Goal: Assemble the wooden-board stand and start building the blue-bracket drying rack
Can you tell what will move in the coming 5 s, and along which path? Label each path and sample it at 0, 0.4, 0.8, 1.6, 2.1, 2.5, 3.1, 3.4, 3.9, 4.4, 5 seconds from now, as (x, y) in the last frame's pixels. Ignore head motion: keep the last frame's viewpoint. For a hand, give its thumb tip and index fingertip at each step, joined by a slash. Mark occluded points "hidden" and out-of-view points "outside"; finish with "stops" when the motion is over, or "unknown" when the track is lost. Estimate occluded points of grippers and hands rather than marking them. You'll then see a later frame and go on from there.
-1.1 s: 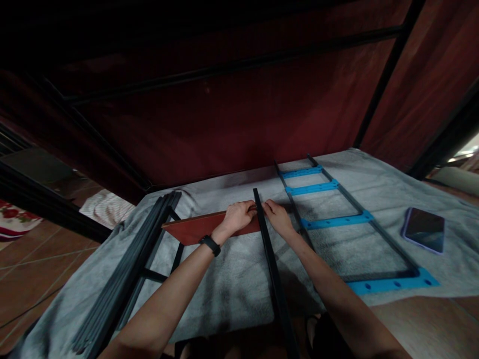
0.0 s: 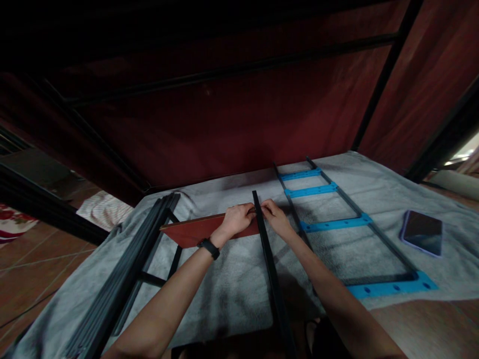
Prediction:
left hand: (253, 214)/(254, 213) (253, 214)/(254, 213) (253, 214)/(253, 201) (254, 214)/(260, 202) stops

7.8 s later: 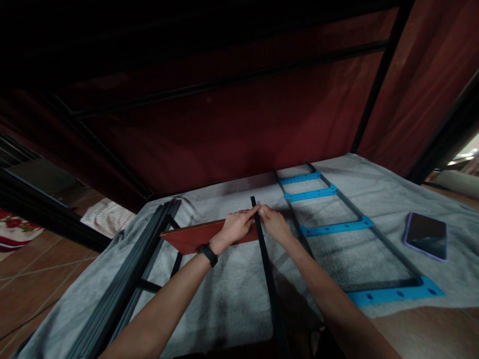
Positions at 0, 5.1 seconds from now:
wooden-board stand with black metal frames: (207, 234) (219, 237)
left hand: (252, 221)/(260, 205) (170, 259)/(170, 260)
right hand: (262, 212)/(259, 218) (265, 240)/(262, 240)

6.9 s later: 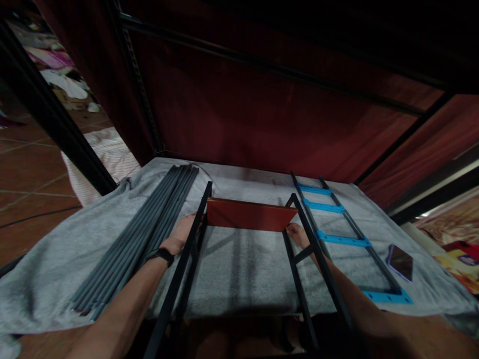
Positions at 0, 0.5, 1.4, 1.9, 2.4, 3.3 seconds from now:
wooden-board stand with black metal frames: (249, 216) (249, 216) (252, 222) (256, 223) (255, 221) (316, 124)
left hand: (200, 224)/(202, 225) (201, 225)/(203, 224) (185, 244)/(189, 244) (188, 236)/(190, 234) (204, 224)/(202, 223) (205, 125)/(207, 130)

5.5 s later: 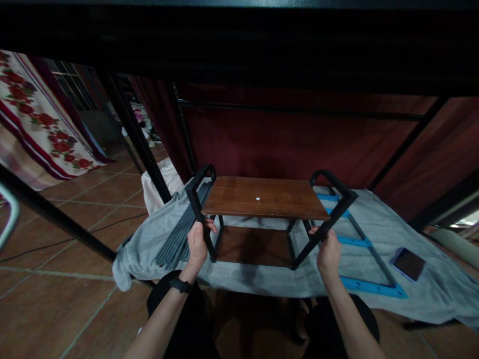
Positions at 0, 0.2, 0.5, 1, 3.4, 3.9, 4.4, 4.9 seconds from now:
left hand: (200, 223)/(213, 231) (202, 220)/(207, 216) (208, 207)/(204, 196) (201, 205)/(203, 198) (198, 206)/(201, 198) (198, 207)/(200, 198) (195, 207)/(198, 199) (191, 210)/(194, 213)

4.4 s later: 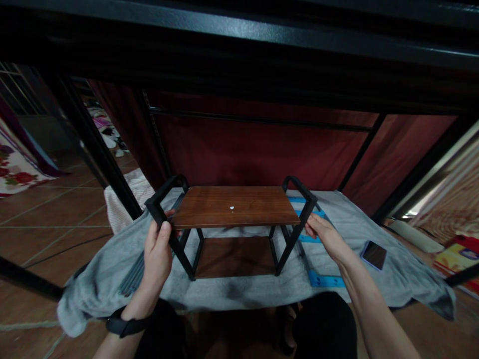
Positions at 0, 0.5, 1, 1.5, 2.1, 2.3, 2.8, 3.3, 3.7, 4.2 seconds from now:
left hand: (165, 224)/(170, 214) (161, 227)/(165, 230) (161, 229)/(167, 230) (163, 230)/(165, 226) (164, 230)/(162, 227) (163, 228)/(163, 231) (166, 228)/(163, 226) (165, 228)/(164, 227) (164, 227)/(162, 227) (154, 229)/(156, 225)

